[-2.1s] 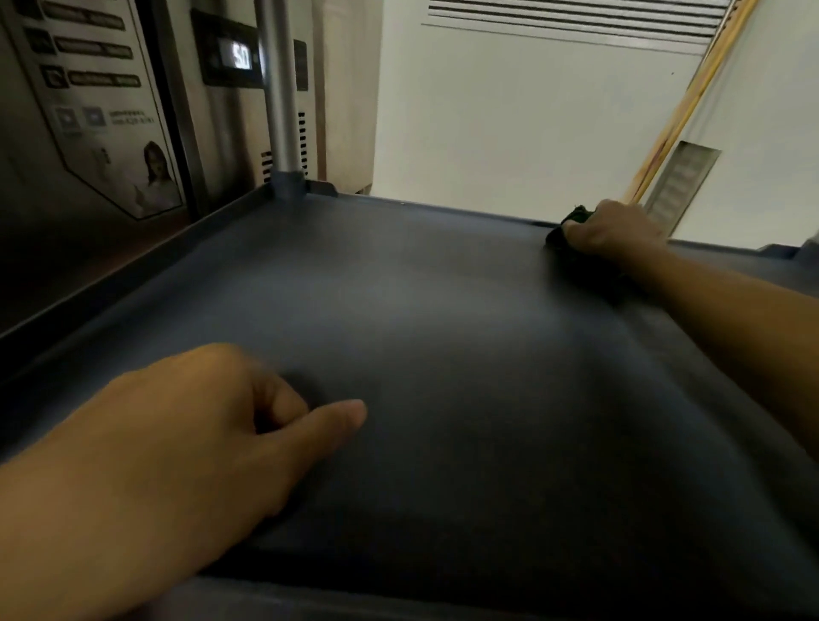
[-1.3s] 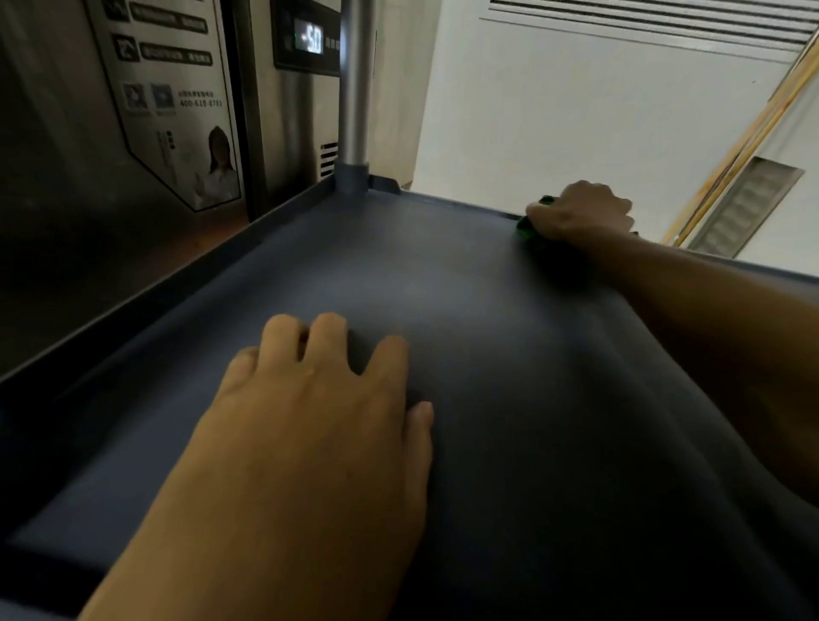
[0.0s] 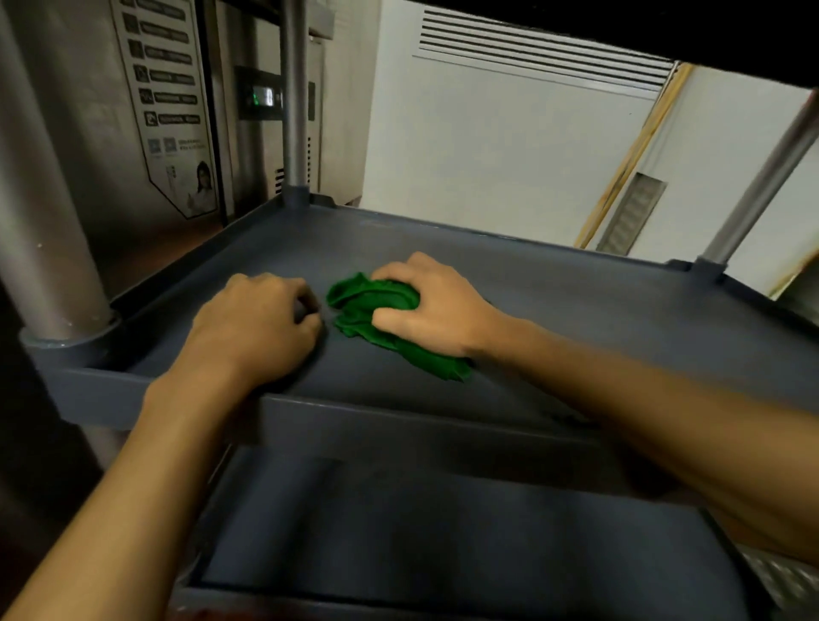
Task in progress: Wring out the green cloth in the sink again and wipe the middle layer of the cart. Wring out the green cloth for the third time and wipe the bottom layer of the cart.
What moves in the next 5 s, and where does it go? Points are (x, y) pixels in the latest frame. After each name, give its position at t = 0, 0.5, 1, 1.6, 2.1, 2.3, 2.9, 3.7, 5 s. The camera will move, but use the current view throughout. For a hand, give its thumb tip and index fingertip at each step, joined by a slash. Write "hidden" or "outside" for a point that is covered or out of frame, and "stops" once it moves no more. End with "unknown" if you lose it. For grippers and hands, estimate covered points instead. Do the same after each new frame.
green cloth: (384, 320) (501, 384) (662, 411) (407, 376) (424, 297) (447, 235) hidden hidden hidden
left hand: (320, 315)/(319, 307) (323, 292)/(334, 278) (364, 323)/(361, 312) (359, 302)/(358, 313) (415, 275)/(393, 247) (504, 138)/(372, 150) unknown
right hand: (370, 315)/(365, 285) (516, 406)/(486, 347) (671, 424)/(652, 382) (388, 389)/(370, 345) (398, 313)/(431, 237) (424, 213)/(453, 151) unknown

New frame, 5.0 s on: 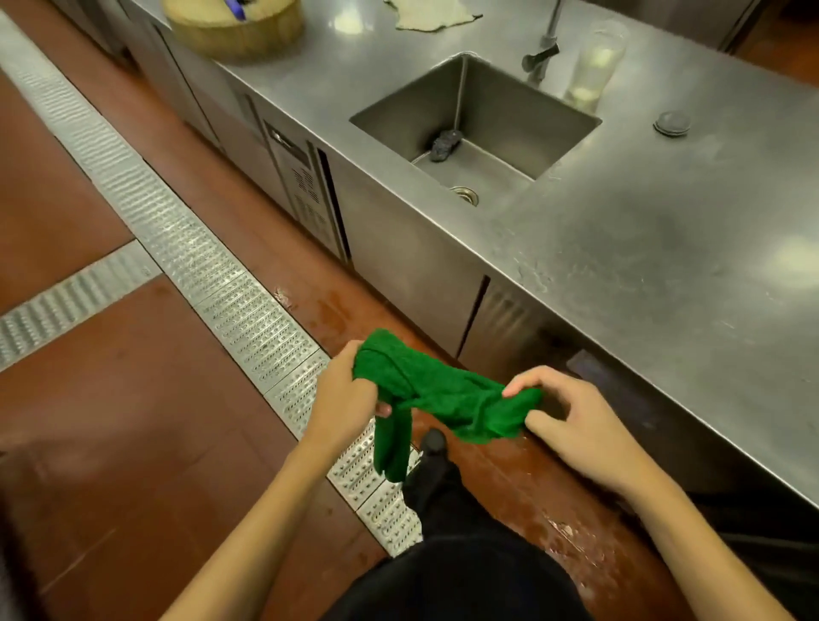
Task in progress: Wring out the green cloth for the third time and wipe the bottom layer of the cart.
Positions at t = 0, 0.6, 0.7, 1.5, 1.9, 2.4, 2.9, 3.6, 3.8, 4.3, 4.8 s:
green cloth: (433, 394) (424, 162) (426, 145) (508, 24) (505, 27) (501, 61) (495, 56) (514, 35) (514, 30) (506, 0) outside
left hand: (364, 390)/(390, 362) (428, 150)/(425, 85) (406, 136)/(412, 67) (499, 56)/(498, 34) (494, 53)/(498, 42) (483, 64)/(486, 61) (500, 16)/(505, 65) (518, 31)/(530, 37) (520, 11)/(519, 16) (518, 1)/outside outside
right hand: (534, 422)/(506, 397) (433, 205)/(434, 195) (465, 181)/(459, 174) (515, 21)/outside (502, 63)/outside (491, 83)/(497, 80) (500, 75)/(518, 67) (532, 52)/outside (519, 46)/(536, 25) (477, 40)/(486, 30) (473, 20)/(482, 8)

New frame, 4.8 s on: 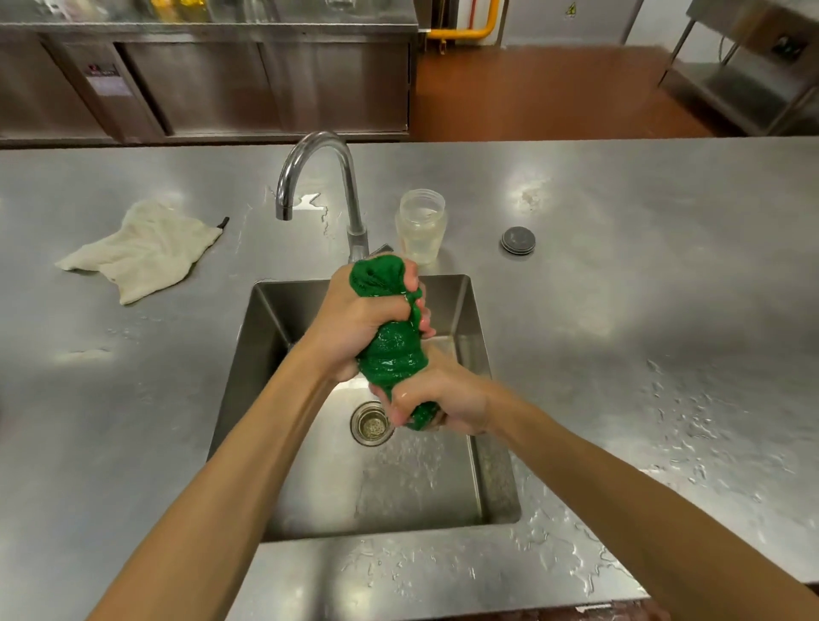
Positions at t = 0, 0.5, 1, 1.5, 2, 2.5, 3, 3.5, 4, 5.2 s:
green cloth: (393, 339) (439, 349) (711, 519) outside hidden hidden hidden outside outside outside
left hand: (412, 323)/(413, 296) (460, 310)/(459, 281) (712, 380)/(692, 423) outside outside unknown
right hand: (395, 424)/(397, 399) (428, 386)/(435, 391) (800, 573)/(776, 554) outside unknown

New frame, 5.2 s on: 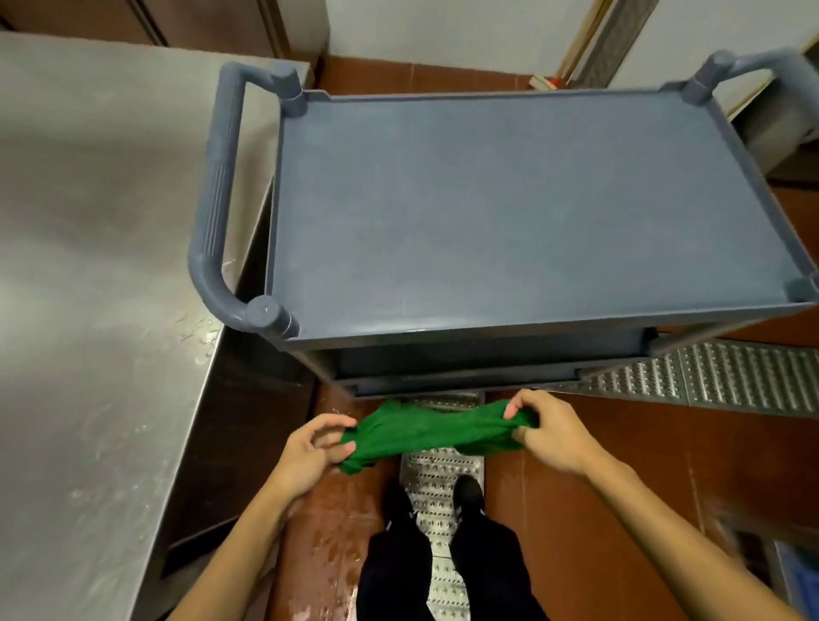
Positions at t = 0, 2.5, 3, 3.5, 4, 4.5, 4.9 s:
green cloth: (433, 430) (402, 312) (403, 307) (406, 321) (408, 349) (413, 385) (418, 407)
left hand: (348, 455)/(352, 434) (380, 328)/(378, 317) (378, 328)/(378, 323) (378, 344)/(377, 340) (379, 375)/(380, 371) (386, 407)/(387, 407) (389, 409)/(381, 400)
right hand: (520, 436)/(505, 415) (436, 321)/(433, 312) (444, 321)/(434, 308) (446, 339)/(436, 327) (450, 368)/(435, 357) (457, 394)/(440, 387) (452, 393)/(443, 400)

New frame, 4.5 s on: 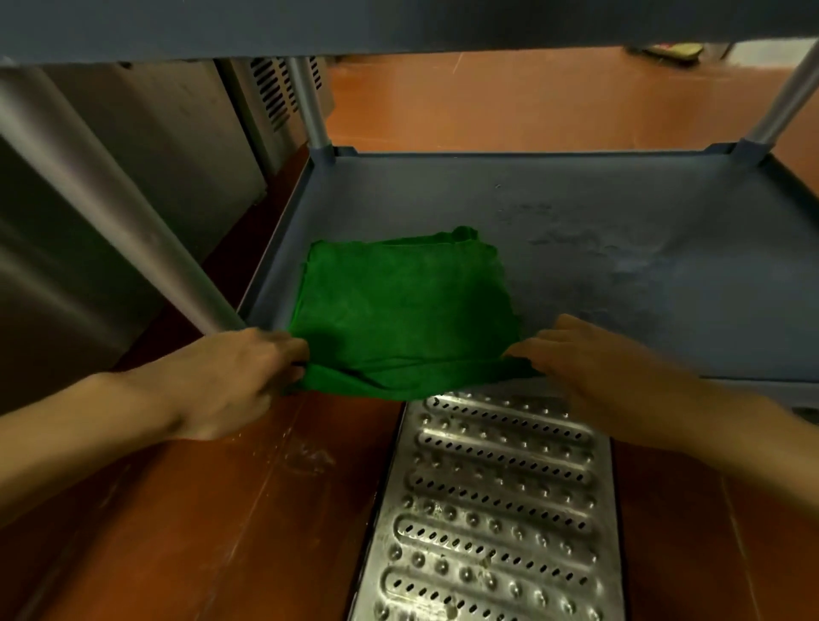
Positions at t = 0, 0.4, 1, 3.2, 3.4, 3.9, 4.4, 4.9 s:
green cloth: (403, 315) (397, 339) (391, 256) hidden (542, 180) (539, 216) (560, 268) (584, 360)
left hand: (305, 374)/(314, 377) (249, 298)/(264, 308) (305, 201)/(309, 200) unknown
right hand: (547, 367)/(490, 336) (541, 309)/(504, 321) (488, 207)/(464, 202) unknown

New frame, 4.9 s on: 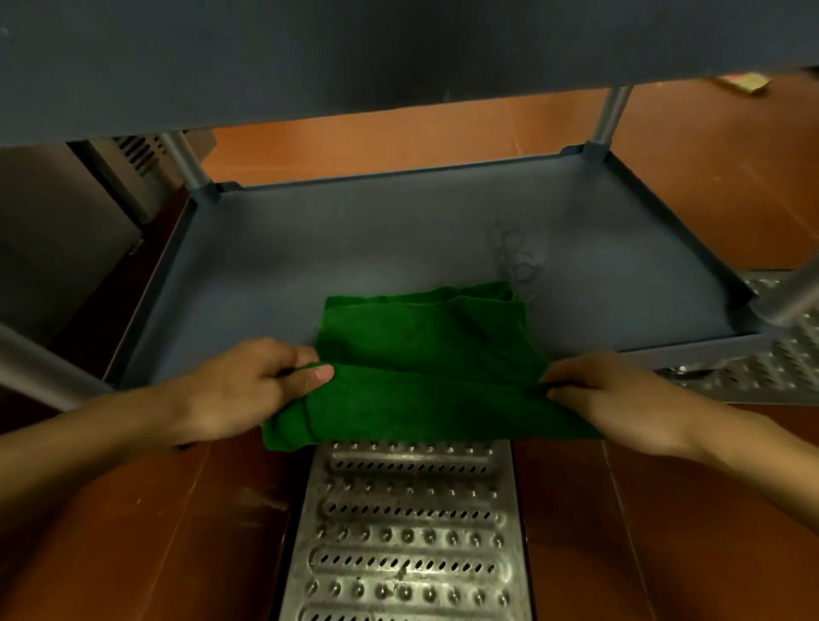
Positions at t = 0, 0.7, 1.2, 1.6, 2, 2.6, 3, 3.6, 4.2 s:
green cloth: (427, 369) (396, 272) (414, 291) (418, 298) (467, 275) (507, 205) (502, 239) (487, 309) (500, 261)
left hand: (341, 362)/(319, 400) (314, 232)/(318, 233) (357, 328)/(351, 305) (344, 304)/(349, 294) (392, 221)/(397, 226) (438, 213)/(445, 213) (434, 270)/(445, 262) (415, 316)/(405, 330) (469, 214)/(457, 233)
right hand: (545, 387)/(537, 413) (495, 228)/(481, 218) (491, 306)/(476, 285) (500, 308)/(498, 289) (560, 227)/(563, 234) (598, 209)/(581, 204) (582, 273)/(568, 266) (582, 321)/(571, 328) (568, 240)/(573, 216)

